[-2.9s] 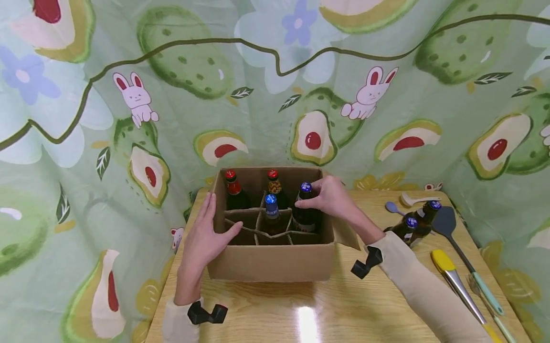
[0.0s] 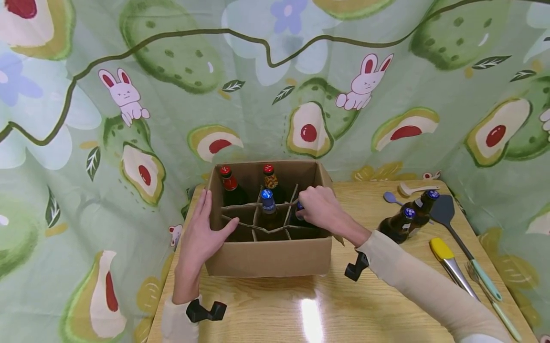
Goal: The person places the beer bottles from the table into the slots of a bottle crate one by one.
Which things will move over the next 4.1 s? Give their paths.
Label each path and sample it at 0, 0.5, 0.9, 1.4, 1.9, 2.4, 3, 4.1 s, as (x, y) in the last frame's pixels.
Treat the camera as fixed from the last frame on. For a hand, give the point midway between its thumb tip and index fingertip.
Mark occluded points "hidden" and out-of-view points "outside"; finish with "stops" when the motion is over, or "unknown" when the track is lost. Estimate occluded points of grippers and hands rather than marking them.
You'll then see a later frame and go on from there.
brown beer bottle with blue cap: (396, 227) (396, 227) (396, 227) (396, 227) (393, 234) (393, 234) (392, 237) (388, 238)
right hand: (303, 212) (303, 213) (296, 194) (362, 187) (399, 206) (396, 213) (394, 214) (383, 222)

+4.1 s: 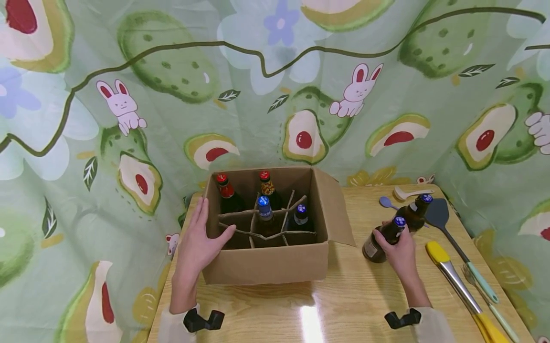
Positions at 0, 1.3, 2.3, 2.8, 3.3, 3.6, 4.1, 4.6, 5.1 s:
brown beer bottle with blue cap: (382, 241) (387, 234) (279, 186) (228, 203) (214, 215) (217, 222) (225, 229) (228, 233) (232, 235)
right hand: (379, 226) (387, 225) (277, 179) (230, 200) (214, 221) (222, 231) (236, 234) (235, 240) (236, 246)

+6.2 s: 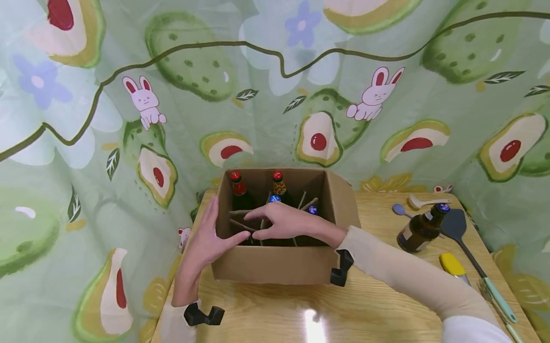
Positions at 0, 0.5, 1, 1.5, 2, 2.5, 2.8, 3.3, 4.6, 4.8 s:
brown beer bottle with blue cap: (421, 229) (421, 229) (421, 229) (421, 229) (423, 231) (422, 231) (422, 231) (419, 233) (423, 193) (398, 191)
right hand: (250, 227) (310, 202) (384, 188) (424, 189) (429, 202) (425, 217) (422, 219) (419, 224) (423, 185) (400, 182)

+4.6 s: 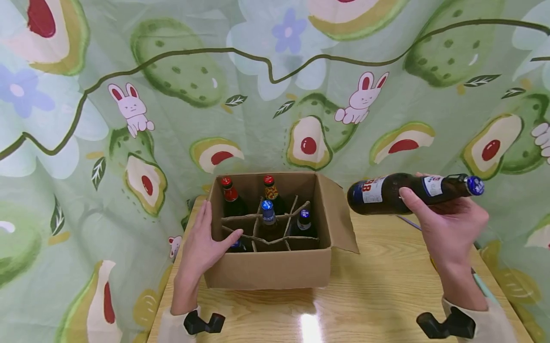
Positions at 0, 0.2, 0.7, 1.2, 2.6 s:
brown beer bottle with blue cap: (408, 193) (385, 192) (314, 216) (300, 222) (300, 238)
right hand: (410, 185) (388, 183) (316, 214) (298, 219) (297, 241)

